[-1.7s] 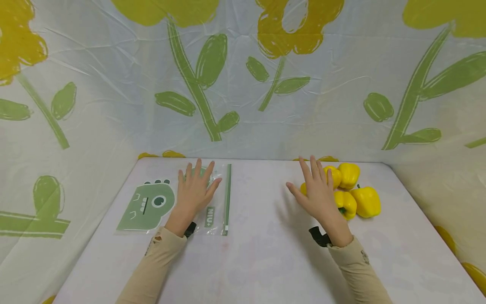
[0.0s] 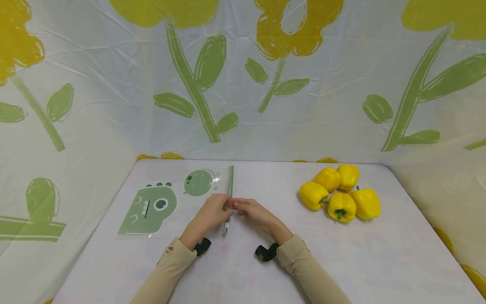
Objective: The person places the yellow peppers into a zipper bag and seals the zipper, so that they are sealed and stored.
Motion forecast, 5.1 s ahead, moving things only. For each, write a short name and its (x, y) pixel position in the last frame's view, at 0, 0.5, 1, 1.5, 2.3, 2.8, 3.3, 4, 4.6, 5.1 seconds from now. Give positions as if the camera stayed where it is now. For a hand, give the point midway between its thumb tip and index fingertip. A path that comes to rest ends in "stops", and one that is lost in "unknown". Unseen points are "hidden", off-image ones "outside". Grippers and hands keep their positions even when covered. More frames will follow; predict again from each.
yellow bell pepper: (313, 195) (313, 195) (313, 195) (313, 195) (311, 194) (308, 194) (307, 188) (275, 159) (236, 173) (231, 180)
right hand: (232, 204) (237, 202) (238, 202) (265, 178) (317, 192) (311, 193) (309, 187) (274, 158) (236, 172) (231, 181)

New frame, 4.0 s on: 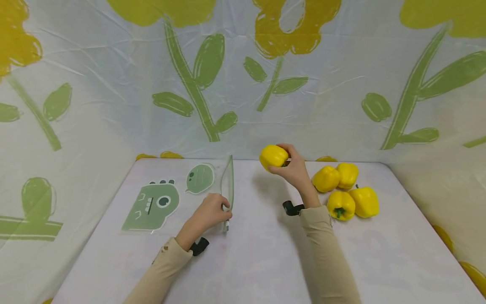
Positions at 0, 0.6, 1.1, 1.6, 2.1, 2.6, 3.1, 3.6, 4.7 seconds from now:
yellow bell pepper: (273, 158) (235, 171) (230, 179) (226, 178) (223, 178) (220, 179) stops
yellow bell pepper: (327, 178) (327, 178) (327, 178) (327, 178) (327, 178) (327, 178) (327, 178) (324, 173) (314, 173)
right hand: (273, 157) (235, 171) (230, 180) (229, 182) (231, 183) (231, 180) (270, 153) (334, 162) (317, 175)

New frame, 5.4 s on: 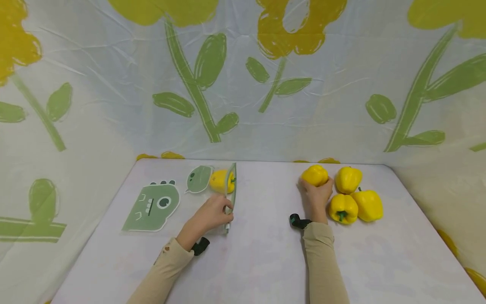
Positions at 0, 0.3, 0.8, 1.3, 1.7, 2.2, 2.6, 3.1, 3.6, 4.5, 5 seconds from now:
yellow bell pepper: (315, 176) (317, 174) (303, 157) (266, 153) (249, 173) (242, 179) (239, 179) (235, 179) (229, 180) (218, 179) (218, 181)
right hand: (317, 179) (319, 175) (303, 158) (267, 157) (252, 176) (245, 180) (243, 181) (239, 182) (234, 184) (227, 182) (245, 178)

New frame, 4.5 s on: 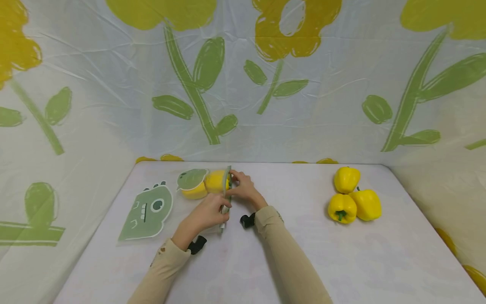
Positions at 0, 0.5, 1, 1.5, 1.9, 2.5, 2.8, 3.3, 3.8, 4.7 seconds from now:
yellow bell pepper: (342, 209) (342, 209) (342, 209) (339, 207) (330, 205) (322, 203) (315, 197) (291, 183) (253, 176) (229, 201)
right hand: (226, 183) (244, 179) (314, 179) (344, 205) (332, 205) (323, 203) (315, 196) (290, 182) (255, 177) (231, 202)

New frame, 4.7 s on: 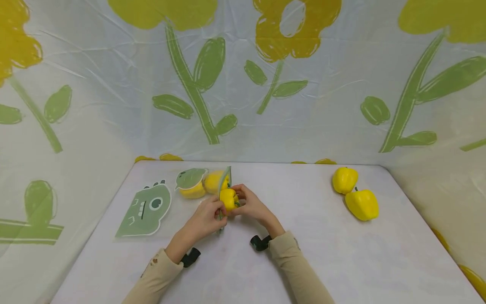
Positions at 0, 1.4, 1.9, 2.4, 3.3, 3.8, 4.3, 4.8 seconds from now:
yellow bell pepper: (228, 200) (209, 199) (204, 200) stops
yellow bell pepper: (362, 204) (362, 204) (362, 204) (362, 204) (362, 204) (358, 203) (363, 197) (342, 184)
right hand: (230, 201) (224, 213) (235, 206) (268, 190) (368, 182) (360, 196) (365, 186) (342, 174)

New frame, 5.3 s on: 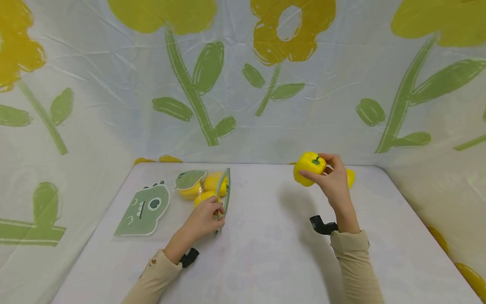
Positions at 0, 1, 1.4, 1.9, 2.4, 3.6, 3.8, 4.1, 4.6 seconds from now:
yellow bell pepper: (309, 169) (242, 179) (236, 192) (233, 199) (227, 202) (220, 202) (211, 200) (203, 202) (201, 202)
right hand: (312, 164) (248, 177) (242, 189) (239, 197) (232, 203) (230, 204) (226, 209) (222, 212) (251, 187)

